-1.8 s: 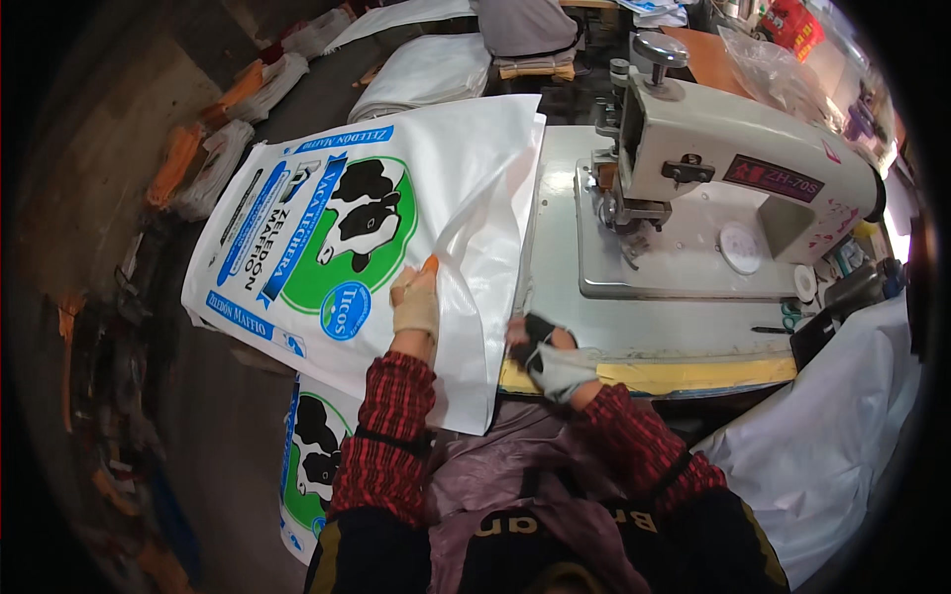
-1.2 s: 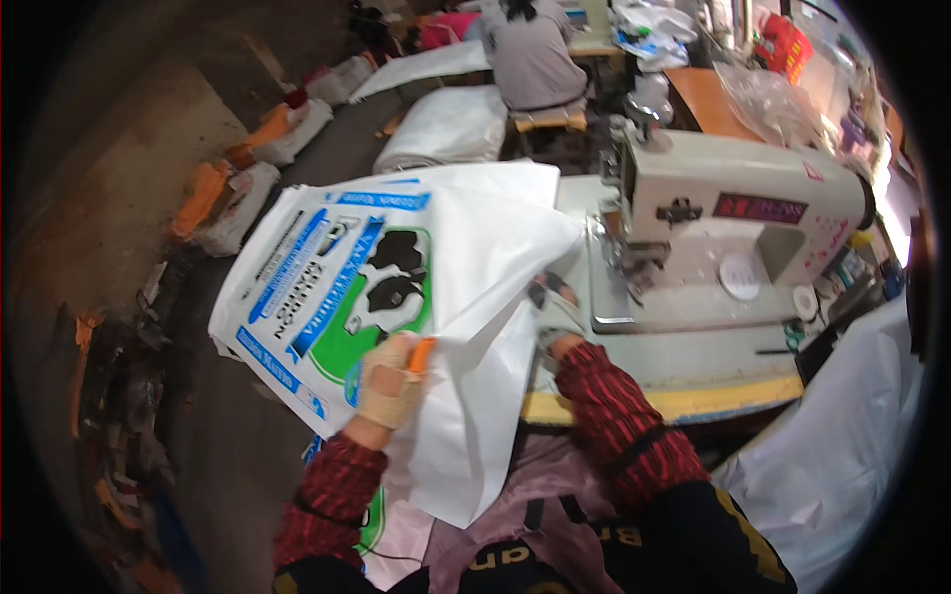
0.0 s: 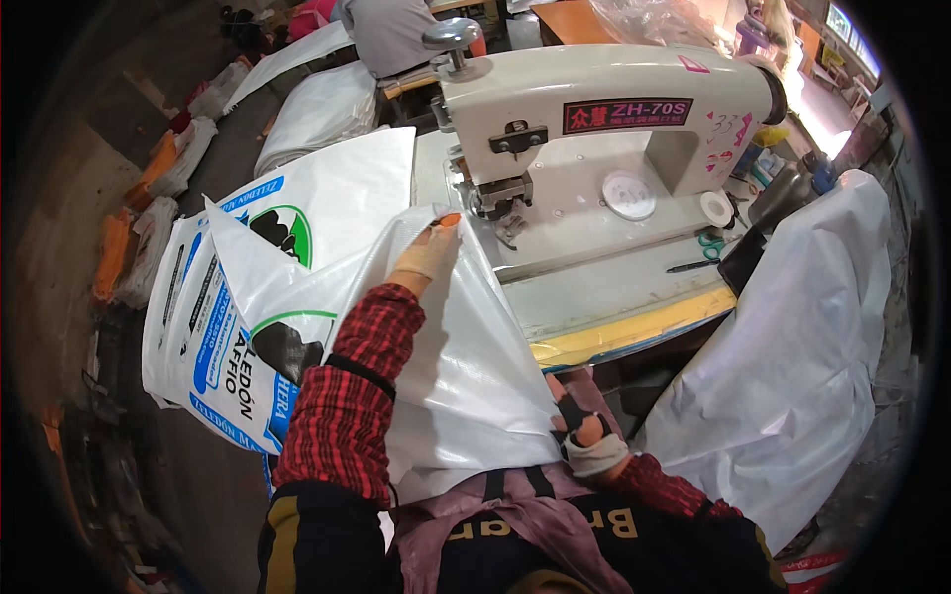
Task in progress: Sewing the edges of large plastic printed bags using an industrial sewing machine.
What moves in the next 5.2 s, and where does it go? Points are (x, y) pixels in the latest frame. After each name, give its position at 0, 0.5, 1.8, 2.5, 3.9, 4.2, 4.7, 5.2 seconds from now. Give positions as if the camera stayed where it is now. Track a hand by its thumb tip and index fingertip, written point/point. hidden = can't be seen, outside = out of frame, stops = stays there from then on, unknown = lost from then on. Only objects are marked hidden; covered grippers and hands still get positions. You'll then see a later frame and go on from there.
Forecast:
white plastic bag with cow print: (389, 364) (369, 320) (352, 310) (357, 299) (340, 289) (313, 266) (253, 288) (185, 385)
left hand: (452, 232)/(450, 224) (429, 253)/(418, 255) (499, 506)/(503, 488) (529, 481)/(523, 480) (526, 426)/(527, 420) (474, 286)/(467, 280) (375, 266)/(370, 260) (177, 368)/(162, 365)
right hand: (528, 417)/(531, 403) (500, 367)/(497, 344) (507, 386)/(495, 342) (490, 367)/(489, 344) (495, 311)/(497, 276) (521, 295)/(517, 283) (493, 305)/(487, 292) (337, 325)/(310, 271)

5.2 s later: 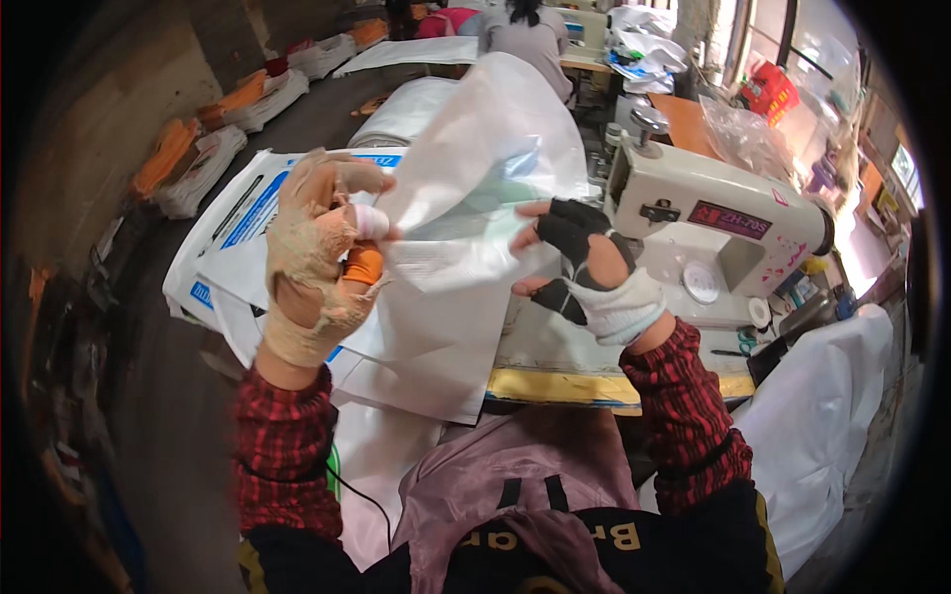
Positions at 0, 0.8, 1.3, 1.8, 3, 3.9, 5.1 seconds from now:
white plastic bag with cow print: (398, 260) (346, 282) (293, 378) (301, 429) (330, 464) (347, 457) (338, 465)
left hand: (394, 242)/(389, 229) (312, 400)/(312, 394) (97, 519)/(102, 510) (314, 560)/(283, 542) (343, 586)/(332, 592) outside (382, 585)/(376, 591)
right hand: (542, 281)/(544, 231) (581, 91)/(589, 75) (507, 98)/(501, 76) (438, 249)/(435, 243) (494, 383)/(485, 371) (490, 359)/(494, 342) (481, 363)/(497, 355)

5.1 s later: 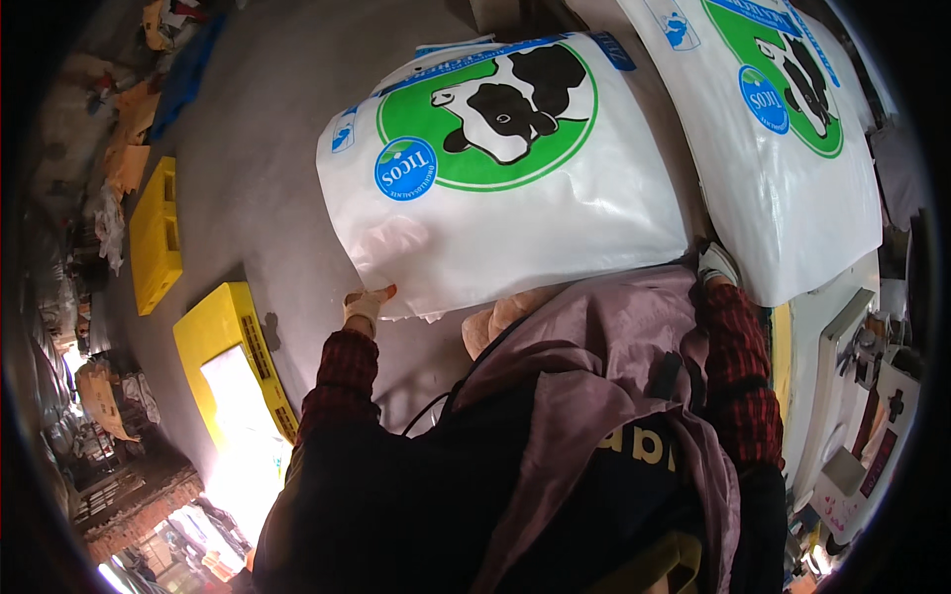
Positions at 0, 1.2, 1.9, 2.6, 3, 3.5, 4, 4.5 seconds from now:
white plastic bag with cow print: (490, 148) (502, 148) (477, 142) (485, 126) (480, 121) (507, 99) stops
white plastic bag with cow print: (780, 74) (780, 74) (780, 74) (780, 74) (780, 74) (780, 74) (768, 71) (754, 47)
left hand: (392, 284)/(378, 282) (427, 287)/(413, 283) (420, 281)/(402, 290) (498, 272)/(504, 255) (500, 260)/(506, 251) (789, 248)/(820, 204) (792, 174)/(786, 180) (789, 99)/(784, 93)
right hand: (700, 237)/(708, 248) (677, 238)/(685, 240) (655, 233)/(664, 235) (653, 239)/(666, 238) (648, 271)/(653, 270) (656, 304)/(658, 305) (800, 271)/(797, 269) (807, 243)/(816, 253)

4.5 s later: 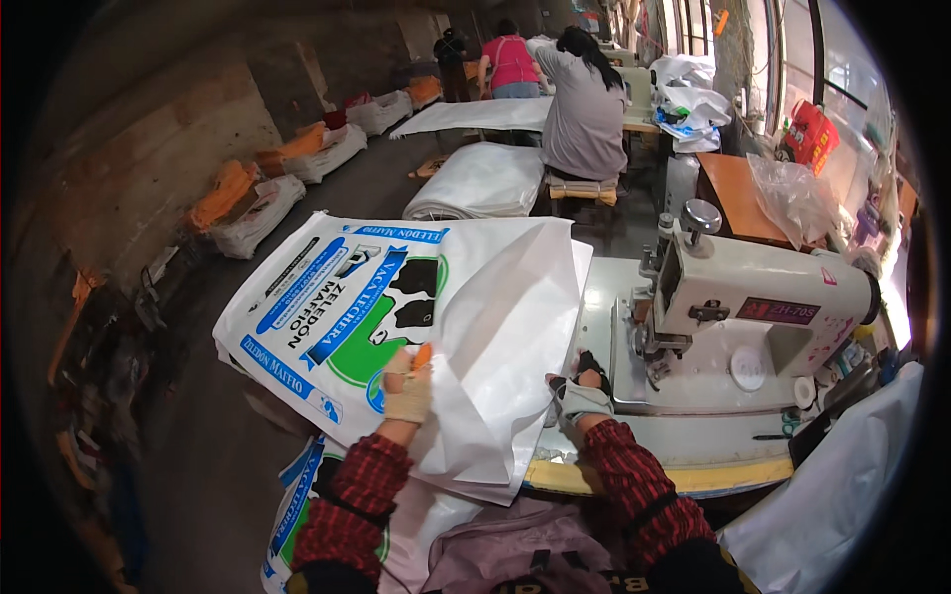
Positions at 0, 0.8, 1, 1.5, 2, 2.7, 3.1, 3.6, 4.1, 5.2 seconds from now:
white plastic bag with cow print: (401, 334) (421, 324) (418, 335) (422, 364) (466, 390) (502, 411) (507, 373) (497, 389) (504, 368) (495, 351)
left hand: (427, 359)/(422, 359) (464, 326)/(437, 312) (420, 305)/(388, 297) (433, 248)/(426, 266) (592, 259)/(583, 259) (619, 348)/(613, 334) (564, 456)/(567, 459) (602, 591)/(586, 589) (567, 563)/(575, 544) (554, 504)/(550, 497)
right hand: (549, 380)/(568, 365) (555, 335)/(578, 311) (556, 338)/(566, 326) (591, 396)/(593, 377) (578, 501)/(580, 494) (605, 542)/(604, 525) (609, 457)/(624, 429) (598, 517)/(604, 478) (618, 418)/(631, 386) (605, 463)/(609, 438)

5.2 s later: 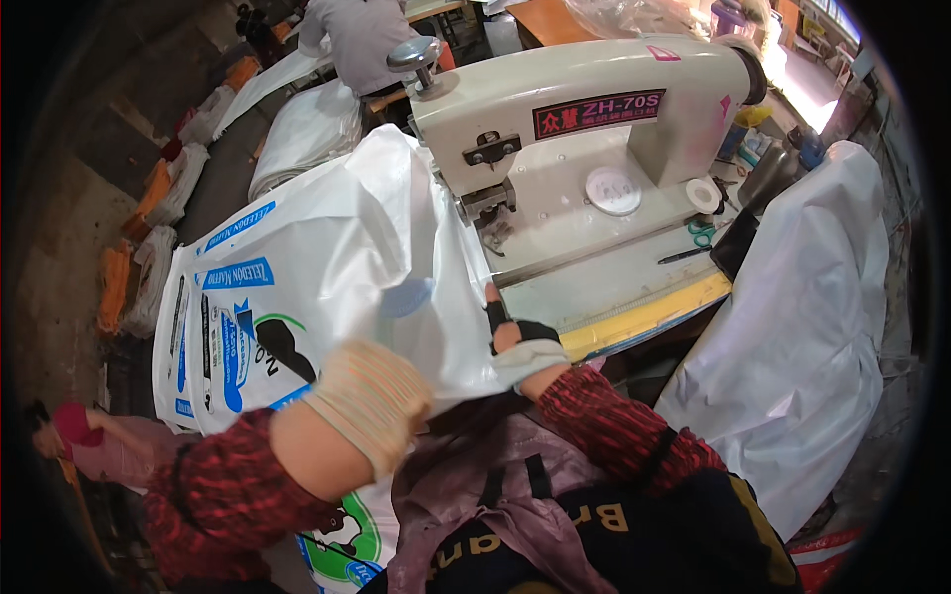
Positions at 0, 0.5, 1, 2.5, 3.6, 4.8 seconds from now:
white plastic bag with cow print: (342, 290) (358, 300) (368, 291) (357, 270) (357, 263) (200, 385)
left hand: (403, 429)/(399, 422) (508, 481)/(503, 473) (490, 481)/(482, 465) (401, 354)/(398, 348) (518, 345)/(507, 334) (251, 410)/(273, 411)
right hand: (493, 353)/(489, 326) (506, 328)/(508, 300) (494, 307)/(499, 274) (486, 322)/(497, 279) (493, 293)/(502, 300) (394, 303)/(366, 273)

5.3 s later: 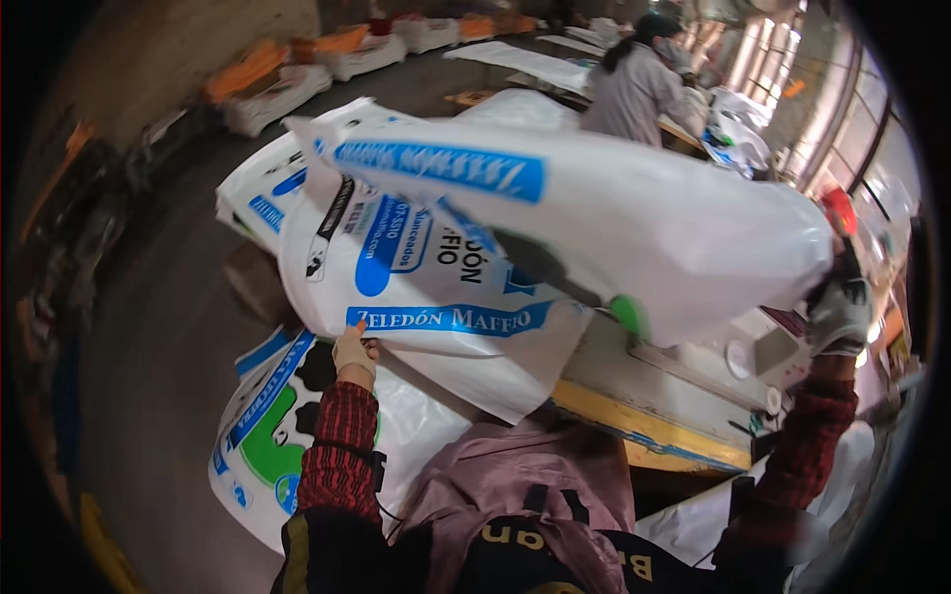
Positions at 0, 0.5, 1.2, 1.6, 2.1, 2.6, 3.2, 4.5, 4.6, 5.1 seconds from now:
white plastic bag with cow print: (520, 252) (299, 325) (301, 425) (320, 431) (317, 436) (322, 428) (423, 415) stops
white plastic bag with cow print: (297, 171) (297, 171) (297, 171) (297, 171) (297, 171) (297, 171) (297, 171) (535, 235) (532, 241) (615, 310)
left hand: (355, 321)/(353, 327) (77, 447)/(97, 420) (282, 569)/(277, 564) (301, 565)/(293, 575) (366, 572)/(346, 556) (377, 580)/(361, 561) (553, 333)/(547, 312) (527, 167)/(525, 147) (517, 120)/(508, 121) (667, 260)/(658, 250)
right hand: (831, 250)/(828, 233) (603, 233)/(601, 220) (491, 405)/(497, 400) (506, 396)/(512, 391) (503, 392)/(510, 385) (495, 391)/(501, 385) (502, 435)/(508, 434) (593, 293)/(598, 283) (606, 309)/(607, 300) (595, 458)/(599, 443)

